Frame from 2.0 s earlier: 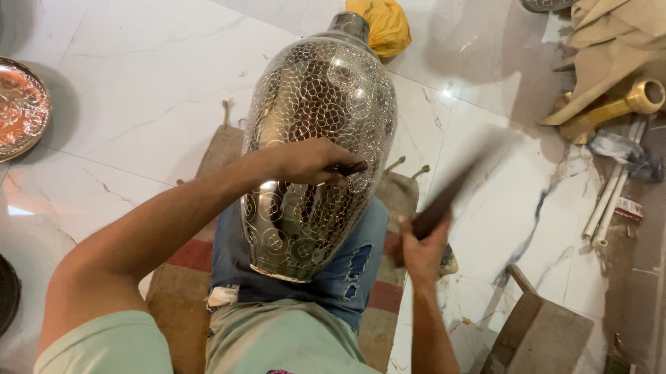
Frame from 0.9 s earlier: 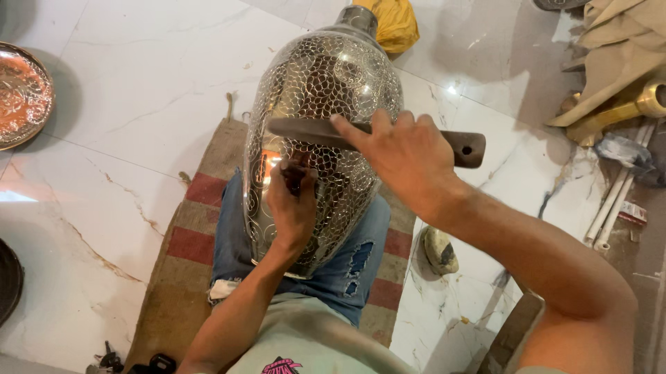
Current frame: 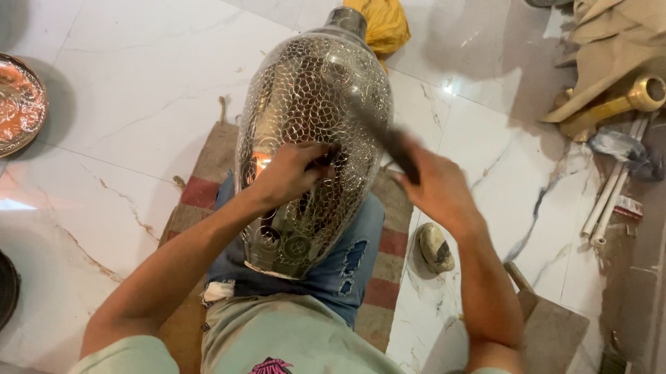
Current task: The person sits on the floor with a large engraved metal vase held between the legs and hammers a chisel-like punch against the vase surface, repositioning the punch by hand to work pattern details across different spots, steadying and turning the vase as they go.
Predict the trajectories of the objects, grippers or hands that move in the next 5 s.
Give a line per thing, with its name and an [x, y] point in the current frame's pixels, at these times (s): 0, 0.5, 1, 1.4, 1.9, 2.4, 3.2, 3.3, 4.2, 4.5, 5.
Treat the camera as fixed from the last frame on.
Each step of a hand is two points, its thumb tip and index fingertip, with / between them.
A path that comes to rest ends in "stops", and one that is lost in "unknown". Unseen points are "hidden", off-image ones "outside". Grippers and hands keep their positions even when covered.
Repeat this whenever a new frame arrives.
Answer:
large engraved metal vase: [314, 143] [314, 143] [314, 143] [314, 143] [310, 156] [312, 159] [311, 146] [312, 150] [311, 142] stops
small metal chisel punch: [327, 156] [206, 124] [192, 228] [205, 168] hidden hidden hidden hidden [232, 169] [346, 165] [352, 173]
flat dark wooden mallet bar: [393, 145] [387, 194] [378, 282] [410, 227] hidden hidden hidden hidden [378, 282] [413, 249] [379, 242]
left hand: [331, 171]/[338, 147] [225, 118]/[212, 107] [197, 208]/[200, 203] [210, 135]/[220, 141] [254, 106]/[282, 115] [256, 135]/[273, 141] [245, 100]/[274, 118] [241, 97]/[268, 119] [249, 169]/[241, 150] [347, 186]/[358, 156] [345, 190]/[365, 170]
right hand: [395, 171]/[402, 118] [388, 220]/[404, 182] [367, 281]/[385, 269] [412, 205]/[416, 201] [381, 147]/[370, 142] [358, 180]/[347, 175] [363, 147]/[353, 141] [375, 145]/[366, 139] [364, 279]/[382, 279] [391, 264]/[404, 259] [358, 269]/[398, 231]

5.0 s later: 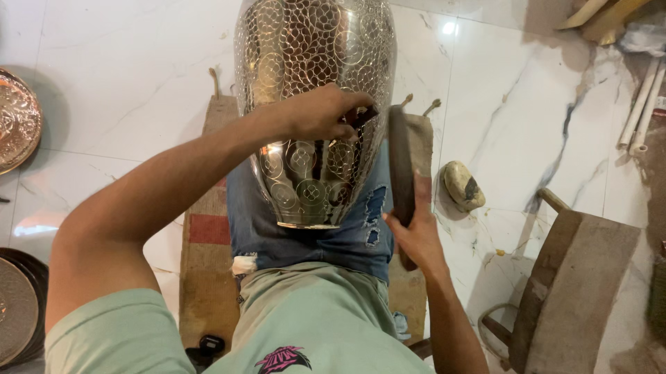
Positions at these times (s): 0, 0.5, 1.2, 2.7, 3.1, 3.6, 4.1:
small metal chisel punch: [363, 116] [369, 130] [319, 109] [369, 156] [353, 125] [321, 117] [338, 111]
flat dark wooden mallet bar: [403, 187] [468, 170] [379, 67] [414, 192] [426, 141] [404, 104] [406, 113]
left hand: [358, 136]/[376, 111] [362, 145]/[385, 133] [330, 126]/[327, 100] [358, 163]/[374, 162] [355, 141]/[368, 124] [327, 131]/[322, 110] [348, 132]/[349, 97]
right hand: [386, 219]/[421, 172] [415, 188]/[461, 160] [413, 124]/[394, 68] [383, 208]/[421, 196] [408, 169]/[441, 125] [401, 118]/[366, 56] [404, 151]/[418, 92]

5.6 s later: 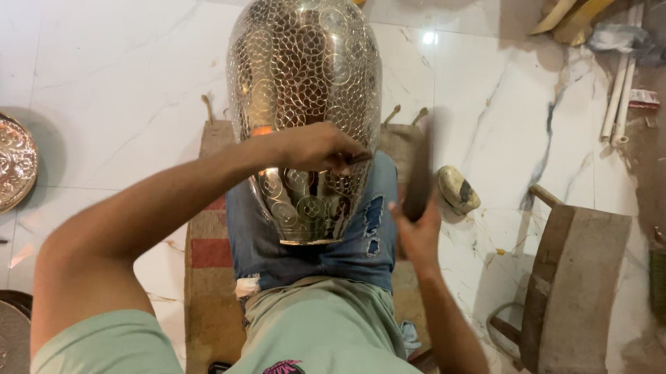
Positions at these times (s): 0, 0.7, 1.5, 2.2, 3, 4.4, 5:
small metal chisel punch: [357, 158] [304, 149] [332, 140] [357, 172] [296, 167] [328, 146] [359, 165]
flat dark wooden mallet bar: [418, 182] [382, 125] [412, 114] [412, 200] [330, 124] [412, 150] [399, 206]
left hand: [348, 174]/[364, 162] [317, 157]/[309, 143] [337, 157]/[338, 133] [345, 186]/[364, 172] [311, 169]/[301, 154] [333, 162]/[338, 136] [351, 176]/[366, 163]
right hand: [392, 202]/[409, 187] [381, 142]/[340, 88] [403, 144]/[420, 84] [394, 214]/[423, 191] [375, 141]/[315, 115] [411, 158]/[399, 111] [384, 222]/[423, 191]

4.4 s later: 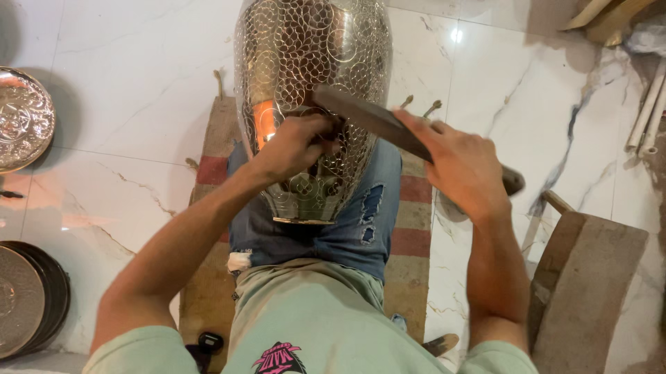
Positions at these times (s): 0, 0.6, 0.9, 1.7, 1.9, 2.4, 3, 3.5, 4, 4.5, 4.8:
small metal chisel punch: [331, 129] [361, 151] [340, 134] [303, 143] [294, 158] [306, 137] [326, 136] [359, 159] [339, 137] [327, 138] [304, 146]
flat dark wooden mallet bar: [416, 138] [399, 196] [390, 169] [368, 119] [387, 131] [395, 111] [410, 134] [405, 201] [394, 172] [401, 143] [345, 114]
left hand: [335, 145]/[342, 119] [353, 161]/[369, 149] [340, 155]/[352, 126] [317, 152]/[309, 135] [311, 154]/[300, 141] [321, 147]/[310, 122] [330, 147]/[332, 126] [346, 173]/[365, 164] [339, 155]/[348, 127] [330, 151]/[334, 128] [316, 154]/[308, 138]
right hand: [415, 147]/[405, 96] [383, 212]/[424, 183] [393, 198]/[414, 154] [403, 141]/[351, 98] [374, 135]/[309, 103] [410, 125]/[367, 82] [405, 142]/[394, 92] [384, 211]/[409, 182] [392, 202]/[406, 161] [402, 153]/[404, 106] [393, 139]/[339, 106]

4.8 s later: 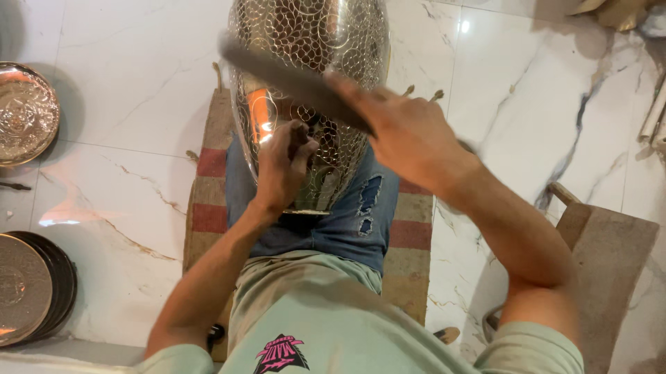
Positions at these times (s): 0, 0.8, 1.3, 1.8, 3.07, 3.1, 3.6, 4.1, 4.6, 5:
large engraved metal vase: [308, 69] [308, 69] [308, 69] [308, 69] [308, 82] [307, 81] [312, 83] stops
small metal chisel punch: [300, 136] [289, 137] [311, 129] [349, 147] [225, 179] [227, 178] [235, 184] [233, 178] [225, 175] [215, 185]
flat dark wooden mallet bar: [338, 102] [376, 110] [389, 120] [431, 150] [432, 224] [432, 225] [433, 243] [432, 243] [438, 253] [450, 253]
left hand: [313, 144]/[304, 129] [310, 139]/[297, 124] [321, 140]/[316, 117] [344, 160]/[355, 147] [219, 163]/[209, 160] [219, 162]/[209, 159] [219, 164]/[204, 161] [223, 160]/[211, 157] [218, 158]/[212, 148] [217, 162]/[211, 162]
right hand: [388, 128]/[331, 93] [376, 115]/[331, 76] [388, 126]/[351, 84] [391, 185]/[421, 147] [418, 228]/[440, 216] [418, 228]/[441, 215] [416, 227]/[440, 212] [415, 232]/[437, 215] [425, 248]/[447, 228] [436, 250]/[437, 249]

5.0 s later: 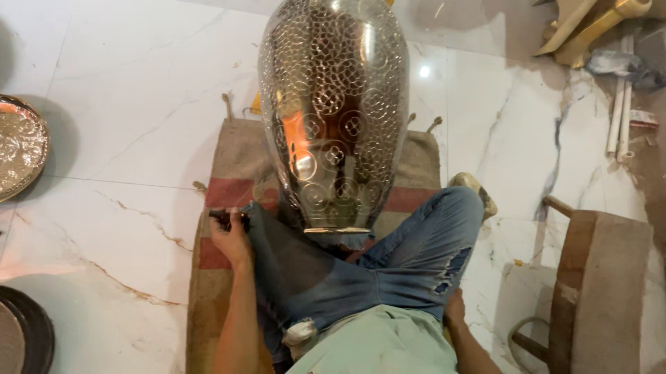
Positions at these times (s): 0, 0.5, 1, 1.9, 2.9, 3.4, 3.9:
small metal chisel punch: [228, 216] [220, 216] [346, 142] [350, 146] [320, 156] [329, 148] [364, 150]
flat dark wooden mallet bar: [462, 272] [475, 271] [451, 186] [421, 130] [426, 126] [392, 103] [433, 138]
left hand: [230, 190]/[222, 192] [226, 196]/[219, 198] [360, 157]/[352, 127] [354, 163]/[355, 140] [338, 160]/[324, 142] [342, 159]/[330, 138] [366, 167]/[374, 139]
right hand: [449, 270]/[448, 270] [455, 282]/[461, 270] [434, 224]/[463, 193] [431, 155]/[436, 102] [430, 138]/[390, 100] [428, 132]/[397, 86] [430, 167]/[449, 118]

